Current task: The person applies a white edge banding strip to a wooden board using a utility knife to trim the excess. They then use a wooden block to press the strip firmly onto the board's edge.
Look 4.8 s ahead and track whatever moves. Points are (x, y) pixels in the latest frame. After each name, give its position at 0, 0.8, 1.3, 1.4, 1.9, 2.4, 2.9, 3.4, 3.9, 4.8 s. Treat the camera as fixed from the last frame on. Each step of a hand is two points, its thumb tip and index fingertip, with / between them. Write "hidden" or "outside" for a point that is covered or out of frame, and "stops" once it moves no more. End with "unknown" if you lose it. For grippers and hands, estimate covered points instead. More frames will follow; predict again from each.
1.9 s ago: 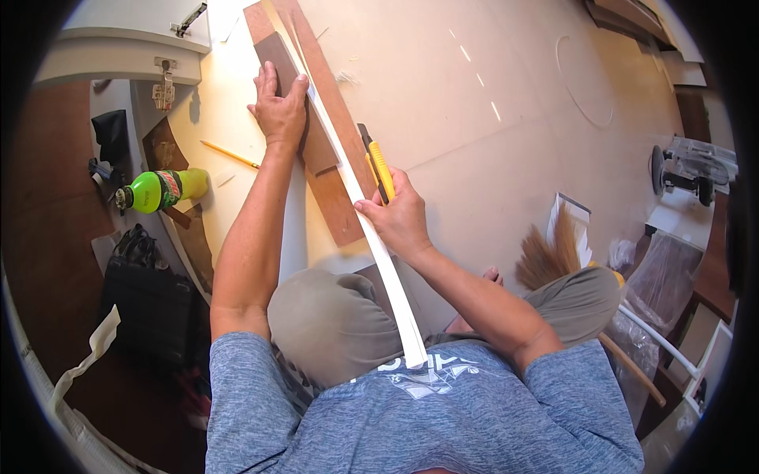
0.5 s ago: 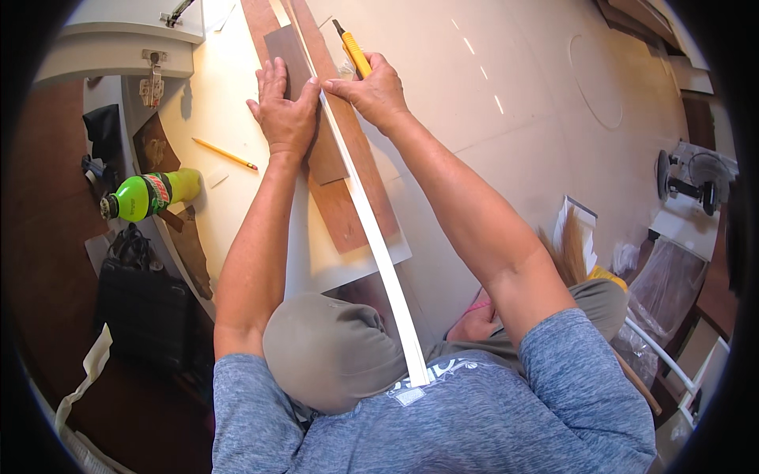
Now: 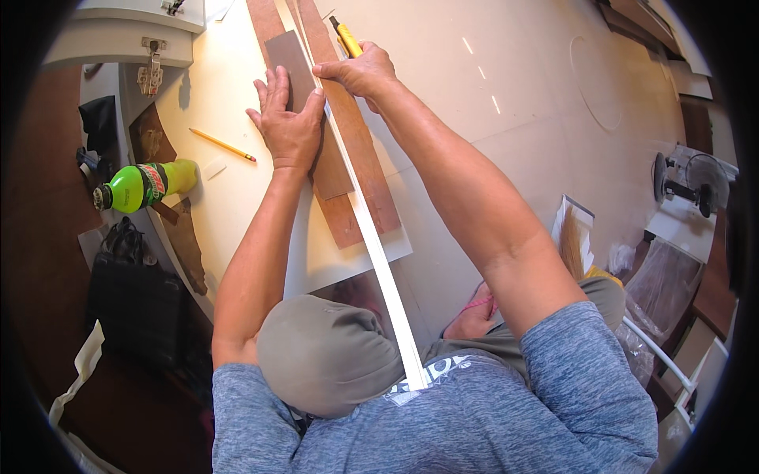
yellow utility knife: (347, 39) (380, 42) (400, 174) (402, 185) (400, 187) (392, 186) (394, 184) (394, 184) (394, 189) (350, 105)
white edge banding strip: (355, 193) (361, 203) (365, 218) (367, 223) (368, 227) (368, 226) (370, 226) (370, 225) (365, 211) (364, 208)
dark brown wooden block: (313, 116) (325, 130) (330, 150) (332, 151) (331, 148) (330, 147) (332, 145) (334, 149) (323, 131) (318, 129)
left hand: (323, 90)/(280, 68) (332, 107)/(291, 81) (325, 101)/(290, 73) (323, 99)/(284, 75) (328, 99)/(283, 74) (327, 99)/(283, 74) (328, 98)/(284, 73) (327, 97)/(286, 72) (318, 117)/(294, 71) (343, 164)/(282, 80)
right hand: (316, 70)/(349, 54) (347, 68)/(372, 62) (387, 202)/(394, 195) (387, 212)/(397, 204) (377, 227)/(396, 207) (380, 225)/(393, 203) (381, 224)/(393, 205) (381, 224)/(394, 206) (380, 225)/(393, 209) (337, 129)/(352, 123)

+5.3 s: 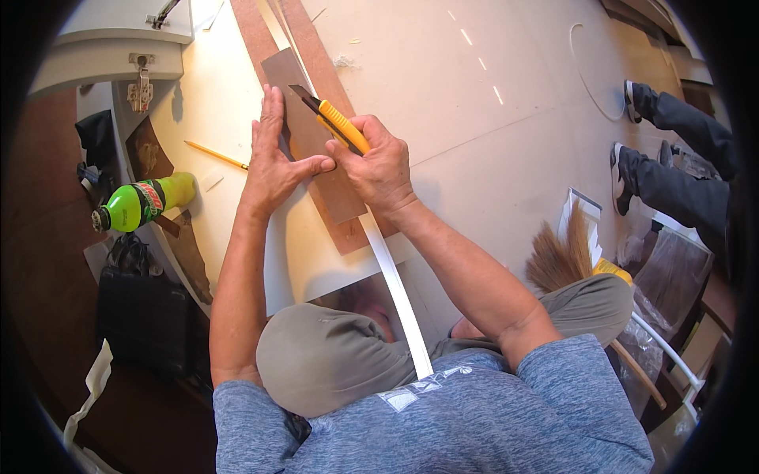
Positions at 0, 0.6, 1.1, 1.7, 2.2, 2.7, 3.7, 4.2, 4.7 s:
yellow utility knife: (334, 121) (393, 118) (376, 156) (387, 162) (384, 161) (383, 149) (318, 82) (329, 115) (356, 133)
white edge banding strip: (369, 220) (371, 222) (378, 243) (383, 258) (383, 257) (373, 236) (369, 225) stops
dark brown wooden block: (316, 138) (320, 141) (330, 165) (336, 175) (336, 175) (324, 155) (321, 144) (320, 139) (318, 137)
right hand: (330, 144)/(342, 132) (374, 144)/(389, 140) (368, 186)/(382, 173) (363, 175)/(381, 171) (364, 179)/(384, 175) (368, 180)/(382, 170) (331, 112)/(332, 81) (347, 154)/(343, 119) (369, 179)/(369, 132)

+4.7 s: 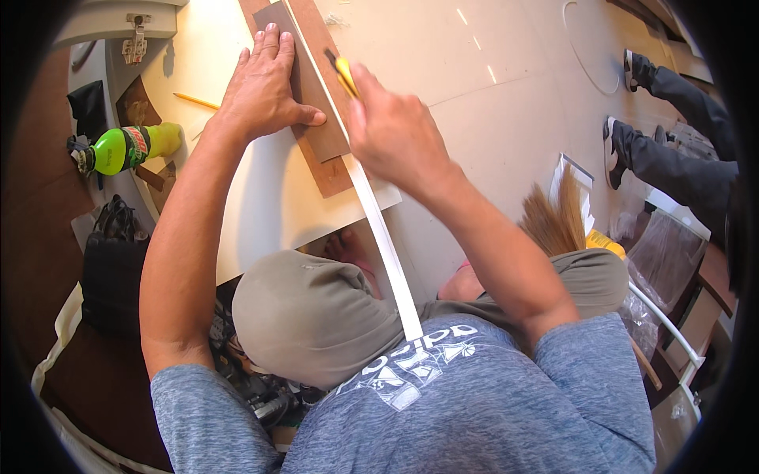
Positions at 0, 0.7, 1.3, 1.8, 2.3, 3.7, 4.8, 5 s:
yellow utility knife: (344, 73) (312, 45) (309, 40) (313, 39) (309, 39) (326, 67) (348, 122) (365, 156)
right hand: (355, 117)/(356, 74) (323, 75)/(327, 44) (321, 70)/(325, 40) (322, 70)/(328, 39) (321, 68)/(324, 42) (338, 100)/(341, 65) (368, 170)/(367, 121) (385, 204)/(384, 155)

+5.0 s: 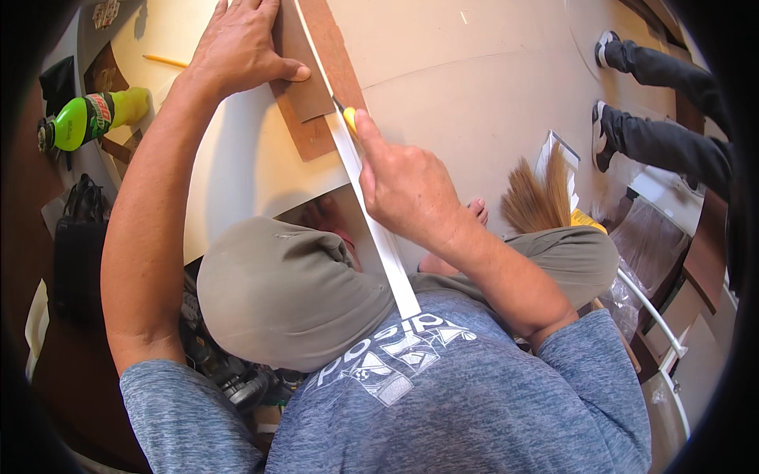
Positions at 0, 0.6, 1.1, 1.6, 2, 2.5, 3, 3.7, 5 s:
yellow utility knife: (349, 117) (321, 41) (316, 47) (325, 71) (399, 100) (392, 93) (371, 114) (338, 30) (360, 67)
white edge banding strip: (349, 154) (349, 154) (349, 154) (349, 154) (349, 154) (349, 154) (339, 121) (286, 25) (328, 94)
dark brown wooden block: (296, 50) (284, 43) (285, 44) (295, 52) (290, 44) (283, 48) (221, 72) (257, 59) (289, 35)
left hand: (300, 71)/outside (292, 74)/outside (295, 75)/outside (297, 79)/outside (286, 70)/outside (313, 35)/outside (226, 63)/(200, 32) (260, 50)/(225, 24) (311, 26)/(263, 7)
right hand: (370, 170)/(370, 117) (335, 80)/(339, 44) (329, 90)/(333, 52) (344, 127)/(345, 82) (407, 143)/(418, 95) (366, 129)/(386, 124) (348, 159)/(367, 148) (310, 77)/(336, 57) (327, 103)/(361, 94)

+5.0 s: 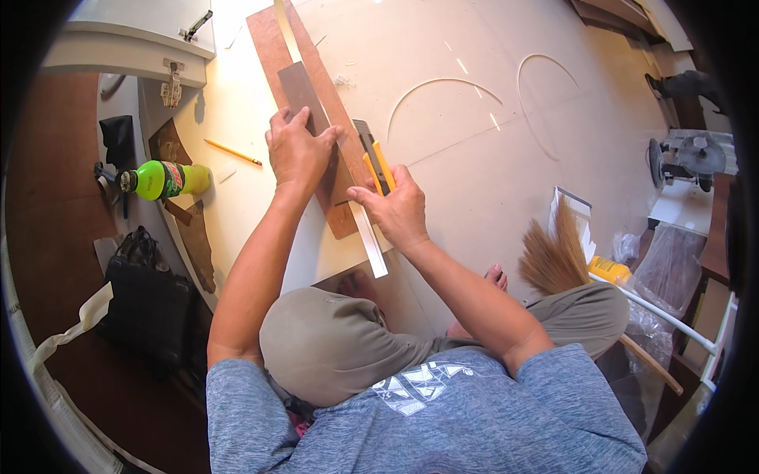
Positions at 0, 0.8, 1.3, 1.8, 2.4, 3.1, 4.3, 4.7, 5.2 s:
yellow utility knife: (375, 160) (390, 192) (380, 190) (377, 191) (379, 185) (369, 166) (364, 182) (363, 182) (386, 149)
white edge banding strip: (349, 184) (339, 160) (339, 154) (337, 153) (341, 160) (336, 154) (336, 151) (334, 148) (324, 133)
dark brown wooden block: (319, 134) (315, 145) (316, 147) (316, 152) (318, 154) (317, 151) (318, 149) (317, 150) (315, 140)
left hand: (335, 127)/(297, 110) (303, 81)/(285, 64) (297, 83)/(280, 67) (295, 85)/(279, 69) (296, 81)/(280, 65) (293, 83)/(288, 67) (310, 95)/(286, 66) (303, 90)/(286, 74) (325, 176)/(296, 94)
right hand: (352, 191)/(379, 182) (369, 225)/(385, 214) (367, 220)/(378, 208) (367, 221)/(376, 210) (366, 213)/(378, 206) (354, 193)/(371, 189) (359, 204)/(370, 194) (359, 205)/(370, 195) (371, 176)/(379, 171)

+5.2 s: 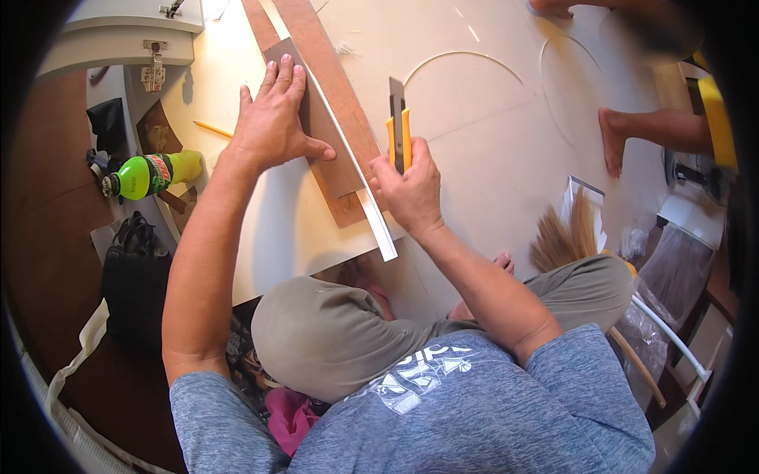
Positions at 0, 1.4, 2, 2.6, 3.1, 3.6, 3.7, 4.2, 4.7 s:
yellow utility knife: (398, 130) (326, 81) (322, 88) (342, 90) (323, 88) (379, 202) (383, 200) (411, 143) (374, 163)
white edge banding strip: (339, 133) (339, 133) (339, 133) (339, 133) (339, 133) (339, 133) (339, 133) (339, 133) (353, 151)
right hand: (381, 159)/(390, 153) (334, 113)/(339, 77) (336, 125)/(336, 90) (354, 129)/(360, 87) (337, 123)/(338, 90) (394, 242)/(395, 190) (398, 237)/(400, 185) (398, 173)/(407, 164) (368, 190)/(382, 178)

